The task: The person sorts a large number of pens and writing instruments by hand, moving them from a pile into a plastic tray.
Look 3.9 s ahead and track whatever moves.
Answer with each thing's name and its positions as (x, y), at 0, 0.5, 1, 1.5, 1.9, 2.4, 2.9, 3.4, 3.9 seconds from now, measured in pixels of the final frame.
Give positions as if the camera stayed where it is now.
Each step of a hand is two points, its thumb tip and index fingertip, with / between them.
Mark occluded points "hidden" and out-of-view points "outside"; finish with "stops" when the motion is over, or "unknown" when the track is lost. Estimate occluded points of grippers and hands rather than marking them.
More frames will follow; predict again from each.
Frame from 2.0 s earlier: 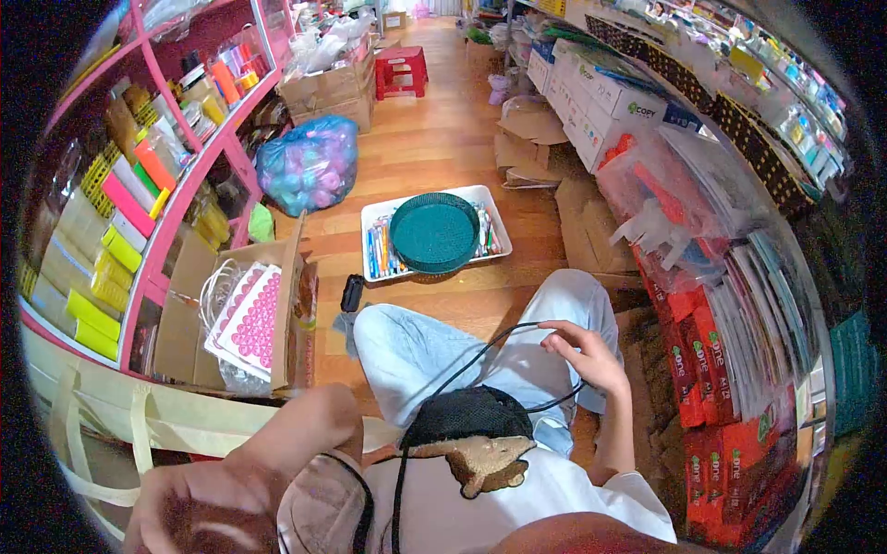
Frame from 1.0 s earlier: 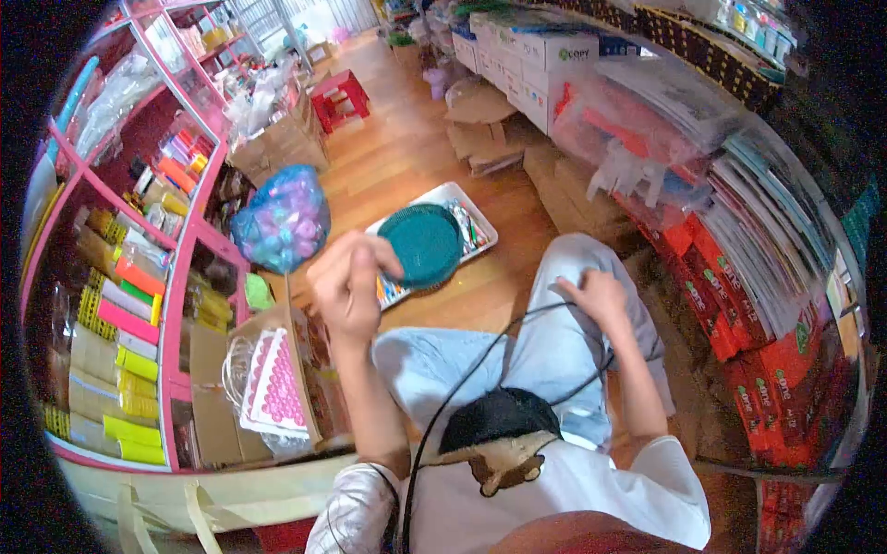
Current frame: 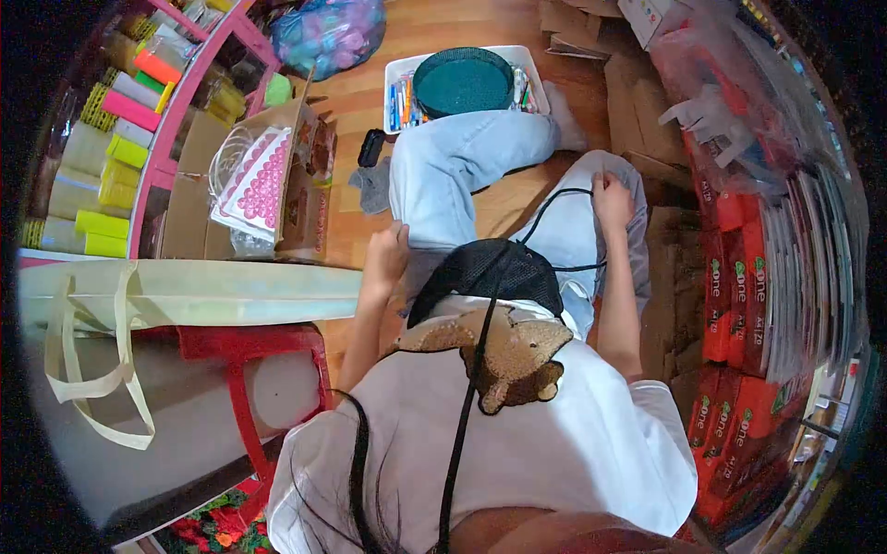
round teal plastic basket: (463, 83) (463, 83) (458, 87) (377, 82) (470, 155) (483, 153) (493, 160) stops
left hand: (409, 221)/(403, 229) (422, 154)/(407, 158) (450, 123)/(450, 119) (375, 124)/(377, 120) (443, 186)/(451, 187) (470, 189)/(474, 183) (483, 202)/(487, 196) (477, 160)/(478, 152) (439, 95)/(408, 93)
right hand: (599, 174)/(607, 175) (599, 172)/(609, 178) (596, 174)/(606, 184) (523, 98)/(546, 83) (541, 106)/(544, 112) (540, 118)/(539, 119) (541, 106)/(539, 109) (550, 106)/(553, 109) (494, 82)/(520, 98)

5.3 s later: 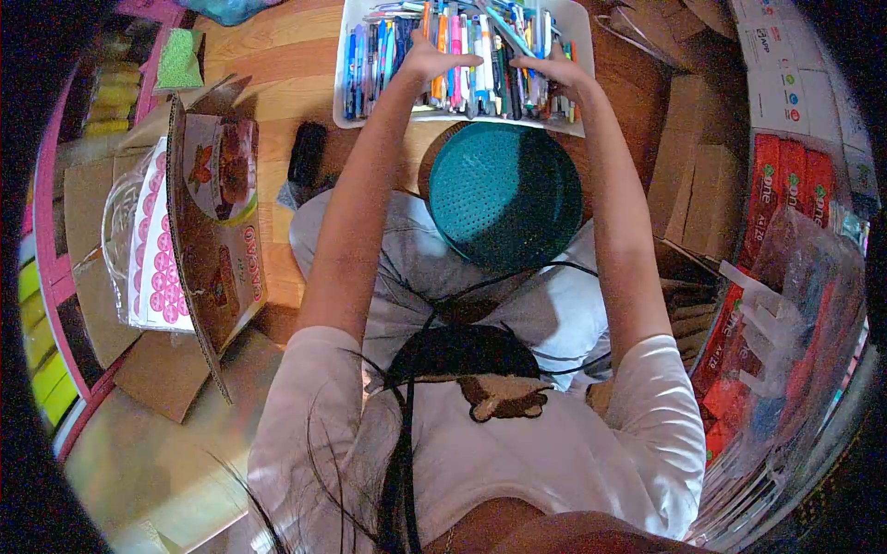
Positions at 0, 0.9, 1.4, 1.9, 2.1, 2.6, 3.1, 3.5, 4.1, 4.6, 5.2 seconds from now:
round teal plastic basket: (504, 195) (504, 195) (504, 195) (504, 195) (504, 195) (504, 195) (502, 188) (502, 188) (518, 179) (555, 177) (558, 182)
white rectangular plastic tray: (464, 62) (464, 62) (464, 62) (464, 62) (464, 62) (464, 62) (464, 62) (464, 62) (464, 62) (464, 49) (444, 65)
large bunch of assorted pens: (492, 62) (488, 57) (513, 97) (518, 202) (513, 196) (502, 191) (557, 188) stops
left hand: (480, 63)/(417, 24) (481, 50)/(454, 28) (515, 113)/(468, 64) (520, 224)/(484, 181) (513, 208)/(477, 172) (493, 194)/(452, 155) (510, 154)/(497, 146) (513, 189)/(485, 191) (450, 163)/(432, 134) (401, 104)/(400, 74) (385, 141)/(379, 121)
right hand: (512, 64)/(534, 45) (504, 55)/(513, 46) (545, 112)/(543, 92) (538, 223)/(545, 188) (530, 220)/(539, 185) (520, 216)/(563, 175) (576, 180)/(581, 178) (566, 185)/(570, 185) (588, 180)/(590, 179) (611, 169)/(612, 167) (611, 182)/(622, 172)

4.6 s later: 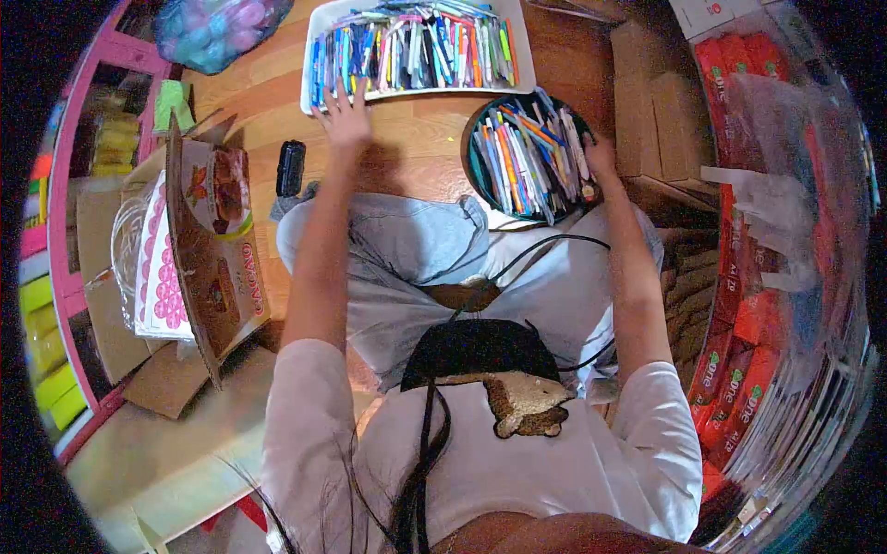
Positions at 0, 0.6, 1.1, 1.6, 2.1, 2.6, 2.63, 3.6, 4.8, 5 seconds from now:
white rectangular plastic tray: (417, 50) (402, 66) (371, 92) stops
handful of black and white pens: hidden hidden hidden (377, 86) (408, 72) (427, 67) (434, 66) (530, 131) (539, 138) (539, 138)
left hand: (370, 107)/(363, 80) (359, 141)/(351, 125) (311, 129)/(287, 143) (330, 105)/(313, 113) (311, 106)/(305, 111) (316, 105)/(303, 109) (316, 105)/(302, 109) (317, 107)/(299, 102) (352, 109)/(339, 90) (415, 136)/(406, 111)
right hand: (583, 133)/(586, 133) (582, 138)/(593, 129) (454, 68)/(465, 62) (353, 107)/(408, 57) (384, 85)/(414, 47) (399, 55)/(412, 30) (406, 54)/(417, 28) (509, 150)/(549, 105) (513, 151)/(534, 116) (513, 151)/(537, 115)

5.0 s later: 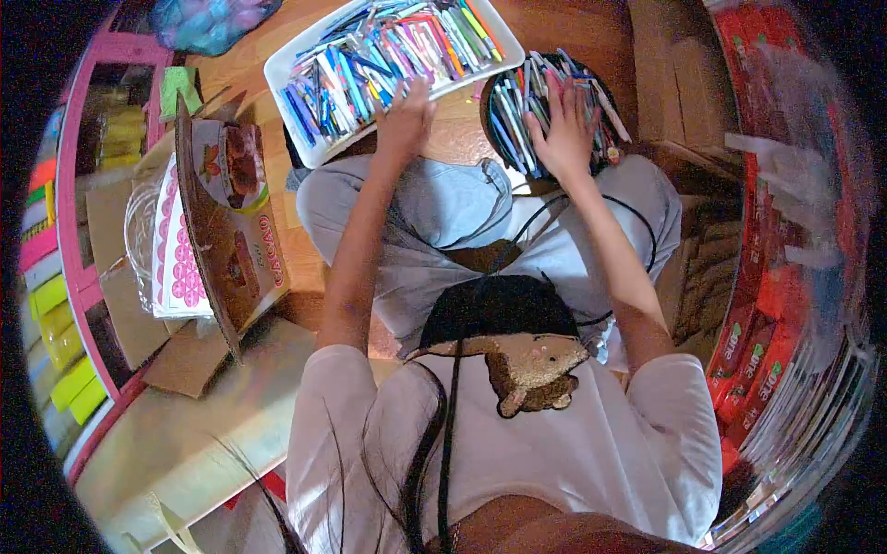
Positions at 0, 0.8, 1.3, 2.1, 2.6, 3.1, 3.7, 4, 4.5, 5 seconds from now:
handful of green and orange pens: (471, 32) (436, 14) (424, 19) (592, 96) (568, 82) (567, 81) (567, 81) (567, 81) (567, 81) hidden
yellow-green highlighter pen: hidden hidden hidden hidden hidden (592, 73) (610, 90) (611, 70) (499, 106) (501, 96)
left hand: (429, 102)/(418, 79) (417, 63)/(406, 52) (371, 51)/(375, 45) (374, 51)/(382, 47) stops
right hand: (530, 114)/(552, 77) (420, 41)/(458, 21) (420, 33)/(444, 36) (592, 126)/(605, 120) (574, 113)/(606, 84) (575, 107)/(596, 79) (616, 107)/(619, 95) (609, 96)/(613, 80) (505, 135)/(502, 117) (501, 132)/(500, 112)

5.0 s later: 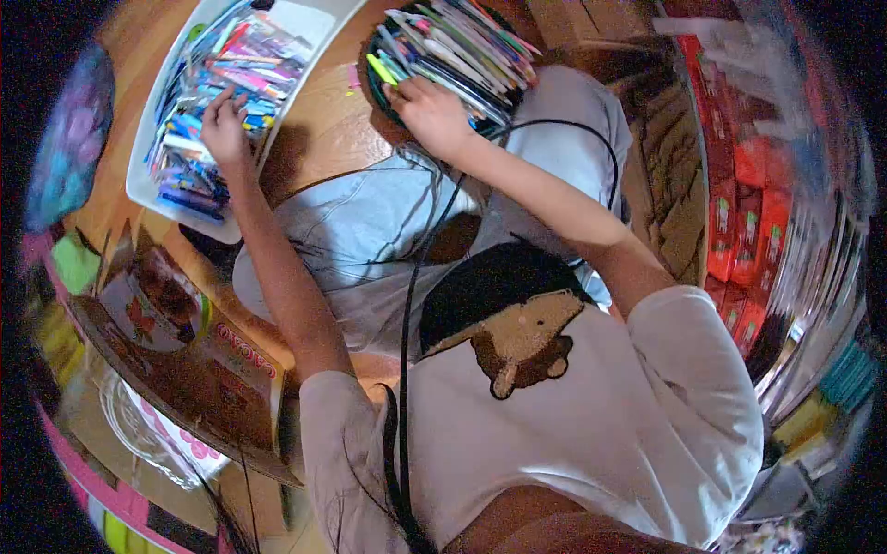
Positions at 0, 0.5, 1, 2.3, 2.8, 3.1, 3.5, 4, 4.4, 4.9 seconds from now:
large bunch of mostly blue pens: hidden hidden (220, 114) (211, 135) (216, 131) (212, 134) (209, 143) (204, 142) (188, 139) outside
left hand: (225, 103)/(231, 90) (225, 99)/(230, 88) (164, 142)/(162, 135) (165, 179)/(157, 196) (185, 178)/(192, 188) (172, 154)/(177, 190) (184, 134)/(182, 172) (175, 137)/(181, 152) (155, 136)/(168, 137) outside
right hand: (401, 110)/(389, 90) (460, 126)/(454, 96) (376, 94)/(362, 72) (198, 114)/(240, 56) (205, 97)/(244, 74) (183, 90)/(206, 100) (187, 119)/(207, 117) (175, 128)/(195, 129) (163, 120)/(180, 117) outside

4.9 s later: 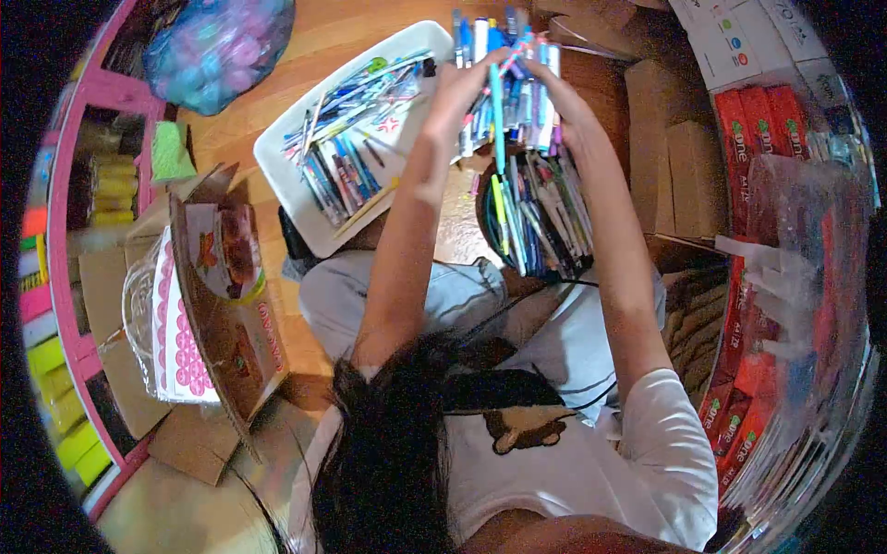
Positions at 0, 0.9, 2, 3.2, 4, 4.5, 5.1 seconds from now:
large bunch of mostly blue pens: (506, 86) (577, 106) (565, 102) (548, 93) stops
small bunch of mixed pens: (353, 100) (353, 100) (353, 100) (353, 100) (351, 116) (344, 123) (336, 131)
left hand: (501, 55)/(496, 73) (586, 88)/(555, 89) (555, 100)/(539, 72) (301, 161)/(292, 161) (326, 152)/(300, 139) (313, 152)/(290, 163) (329, 135)/(319, 144)
right hand: (520, 65)/(506, 74) (592, 98)/(585, 100) (590, 121)/(592, 124) (575, 126)/(576, 126) (374, 84)/(397, 73) (347, 76)/(360, 94) (307, 129)/(331, 119)

